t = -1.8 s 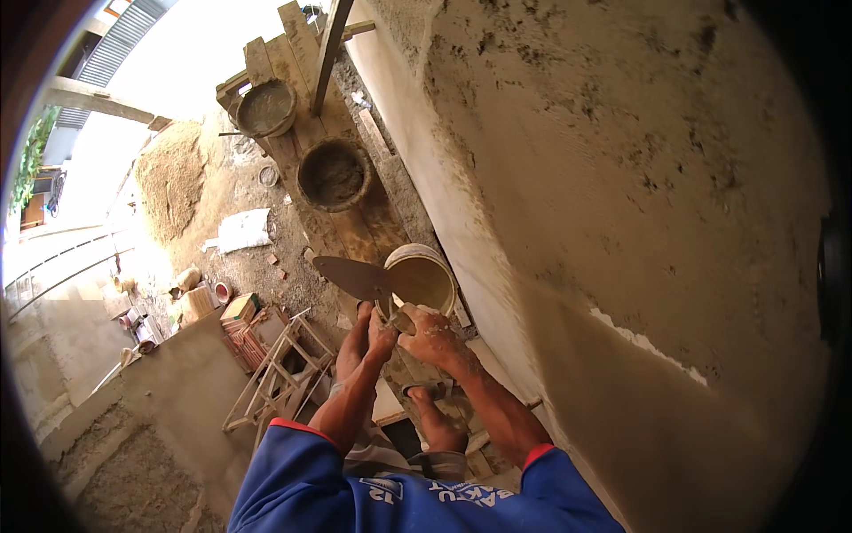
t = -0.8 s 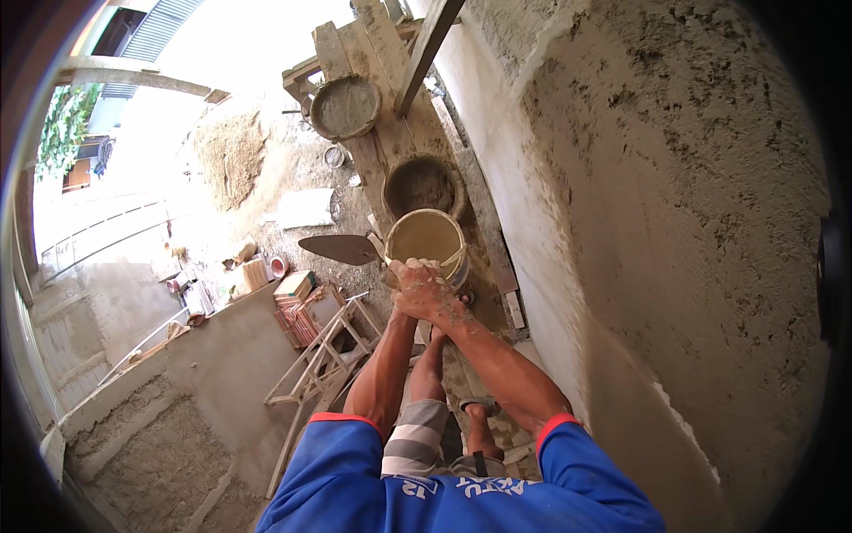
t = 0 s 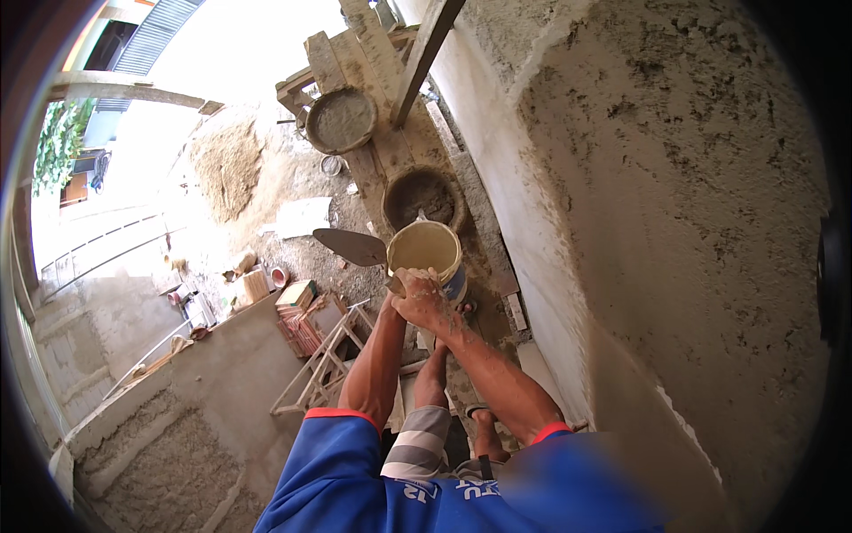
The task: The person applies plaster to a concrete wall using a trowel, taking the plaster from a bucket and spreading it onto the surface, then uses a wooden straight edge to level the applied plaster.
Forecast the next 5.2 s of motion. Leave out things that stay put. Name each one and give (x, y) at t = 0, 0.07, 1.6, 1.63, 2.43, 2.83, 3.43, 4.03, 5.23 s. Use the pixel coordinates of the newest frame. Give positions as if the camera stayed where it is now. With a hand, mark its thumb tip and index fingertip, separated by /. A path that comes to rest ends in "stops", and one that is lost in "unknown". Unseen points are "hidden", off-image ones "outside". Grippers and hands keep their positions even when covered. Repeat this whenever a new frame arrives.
steel trowel with wooden handle: (367, 252) (371, 249) (533, 349) (541, 357) (538, 443) (529, 441) (540, 374) (440, 211) (428, 180)
small white paint bucket: (427, 263) (430, 261) (496, 340) (505, 347) (517, 428) (511, 426) (515, 426) (515, 426) hidden
left hand: (408, 263)/(404, 257) (411, 269)/(406, 262) (416, 346)/(399, 320) (410, 350)/(397, 326) (333, 412)/(322, 395) (340, 418)/(329, 403) (344, 397)/(338, 384) (390, 273)/(379, 260) (404, 235)/(386, 232)
right hand: (399, 294)/(399, 277) (400, 293)/(400, 275) (507, 385)/(512, 382) (512, 390)/(517, 387) (519, 452)/(520, 454) (511, 455)/(516, 453) (537, 391)/(545, 373) (449, 232)/(451, 226) (440, 189)/(443, 182)

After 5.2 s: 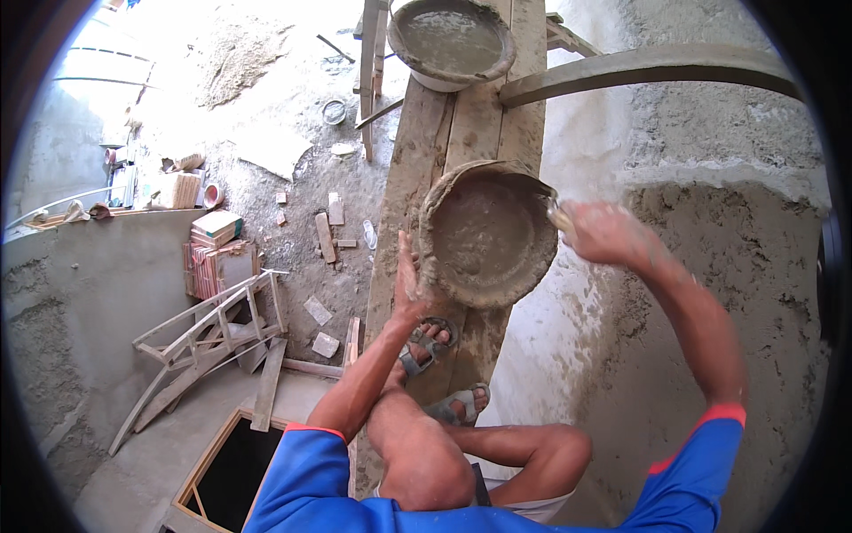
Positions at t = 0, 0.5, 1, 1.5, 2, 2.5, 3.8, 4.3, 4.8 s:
steel trowel with wooden handle: (549, 207) (466, 231) (493, 238) (505, 245) (494, 205) (505, 247) hidden hidden hidden
mortar-caked plaster bucket: (487, 235) (489, 231) (482, 234) (489, 237) (494, 234) (484, 235) (518, 240) (516, 233) (501, 236)
left hand: (433, 257)/(399, 232) (457, 275)/(410, 235) (448, 280)/(407, 230) (453, 279)/(445, 234) (446, 195)/(435, 167) (438, 189)/(438, 177) (496, 221)/(492, 201) (500, 216)/(496, 197) (453, 218)/(447, 199)
right hand: (563, 235)/(564, 225) (509, 282)/(499, 252) (522, 283)/(524, 275) (541, 282)/(540, 276) (506, 236)/(505, 231) (522, 278)/(525, 271) (501, 267)/(495, 265) (481, 279)/(485, 273) (535, 255)/(538, 249)

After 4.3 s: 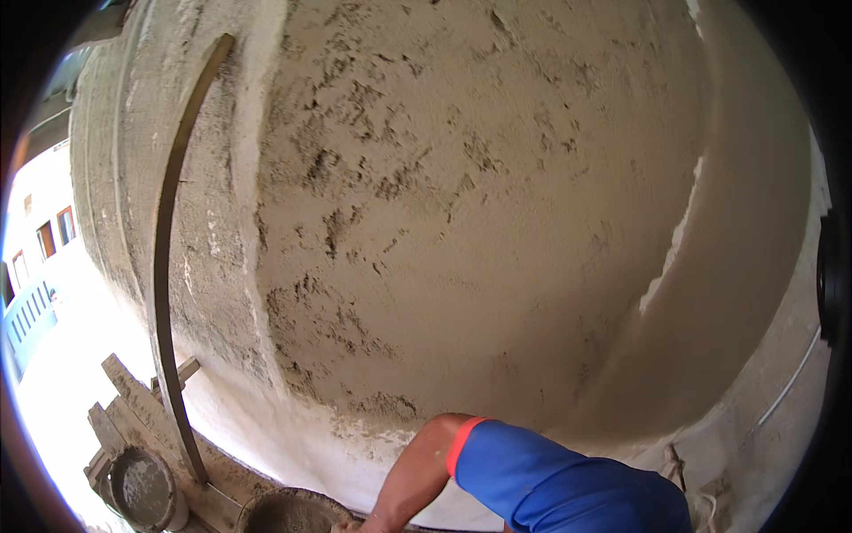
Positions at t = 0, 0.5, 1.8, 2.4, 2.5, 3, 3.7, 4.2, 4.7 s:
steel trowel with wooden handle: hidden hidden (292, 528) (314, 514) (317, 512) outside (309, 522) outside outside
mortar-caked plaster bucket: (298, 521) outside outside stops
left hand: (287, 528)/(273, 524) outside outside outside outside outside outside stops
right hand: outside (306, 518)/(302, 513) (322, 509)/(315, 509) (313, 503)/(314, 505) (326, 498)/(330, 497) outside/(357, 532) (346, 514)/(338, 511) outside (348, 521)/(341, 519)

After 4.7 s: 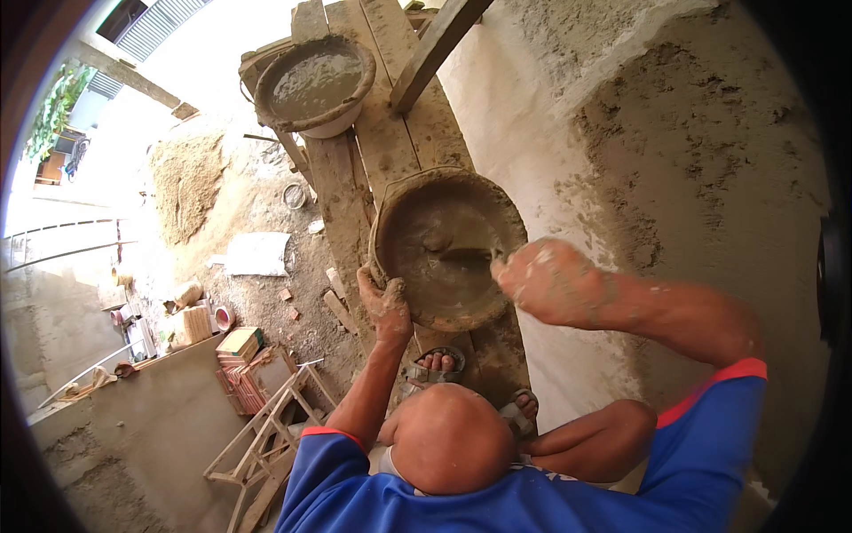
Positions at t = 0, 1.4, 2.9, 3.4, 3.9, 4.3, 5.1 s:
steel trowel with wooden handle: (475, 256) (484, 276) (470, 283) hidden hidden hidden (460, 256)
mortar-caked plaster bucket: (449, 249) (451, 249) (454, 248) (446, 249) (456, 242) (466, 232) (464, 259)
right hand: (527, 287)/(523, 277) (509, 297)/(488, 282) (498, 321)/(498, 318) (473, 246)/(470, 239) (491, 254)/(490, 253) (475, 290)/(458, 276) (502, 308)/(484, 282)

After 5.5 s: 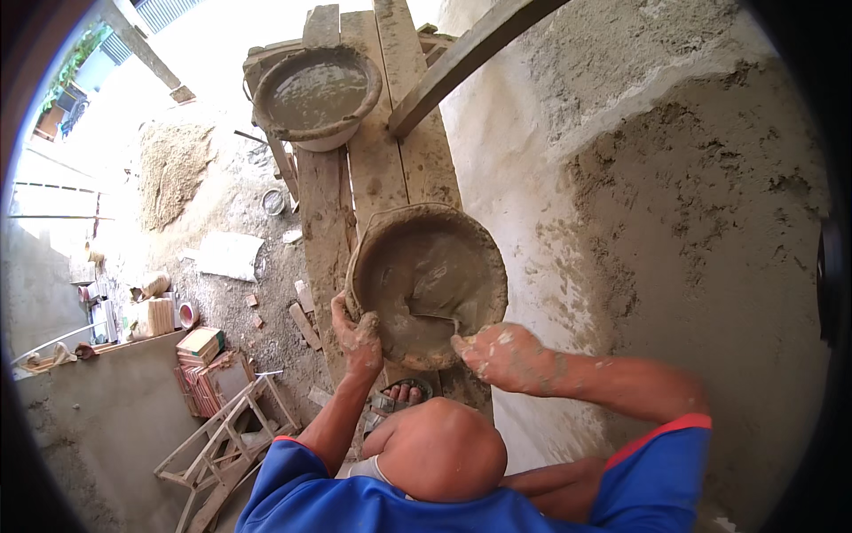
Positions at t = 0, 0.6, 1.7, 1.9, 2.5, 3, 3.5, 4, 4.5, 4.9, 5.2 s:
steel trowel with wooden handle: (439, 316) hidden (448, 257) (440, 274) (444, 230) (454, 291) (434, 309) (433, 278) (434, 287) (487, 285) (543, 280)
right hand: (484, 355)/(480, 344) (451, 278)/(447, 273) (498, 306)/(474, 277) (480, 327)/(461, 302) (495, 281)/(471, 259) (489, 311)/(483, 305) (483, 344)/(461, 309) (489, 328)/(461, 307) (473, 331)/(453, 308) (554, 332)/(524, 306) (576, 344)/(568, 310)

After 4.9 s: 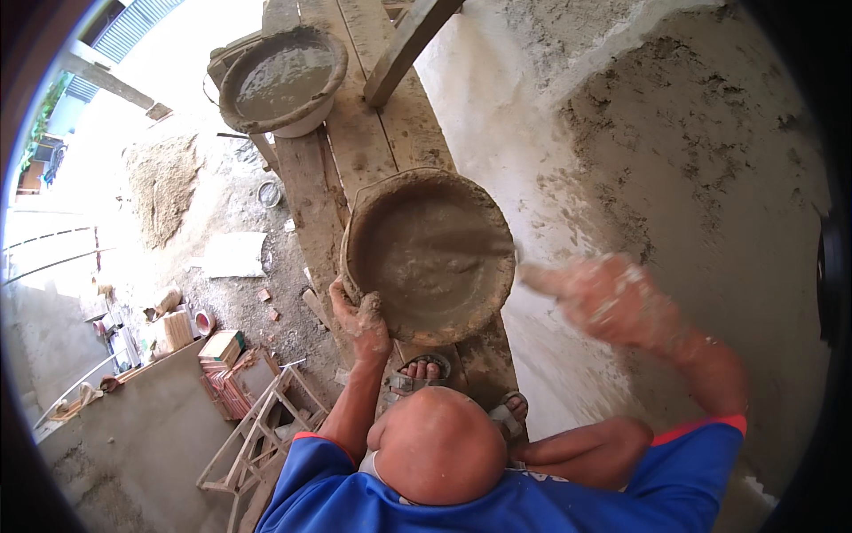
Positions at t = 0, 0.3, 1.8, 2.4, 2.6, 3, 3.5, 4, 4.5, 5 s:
steel trowel with wooden handle: (495, 253) (557, 241) (452, 249) (475, 209) (471, 212) (465, 216) (456, 221) (445, 187) (324, 29) (325, 65)
mortar-caked plaster bucket: (429, 257) (441, 254) (454, 258) (442, 258) (430, 255) stops
left hand: (376, 294)/(359, 276) (381, 291)/(364, 273) (376, 285)/(355, 263) (374, 279)/(354, 256) (366, 267)/(350, 252) (364, 268)/(347, 248) (376, 289)/(356, 270) (330, 228)/(304, 230) (351, 236)/(317, 225) (358, 239)/(322, 224)
right hand: (573, 300)/(538, 273) (598, 308)/(587, 271) (480, 286)/(477, 286) (507, 266)/(498, 250) (455, 273)/(454, 264) (452, 297)/(447, 291) (530, 276)/(494, 254) (534, 235)/(506, 210) (355, 44)/(352, 39) (331, 67)/(346, 72)

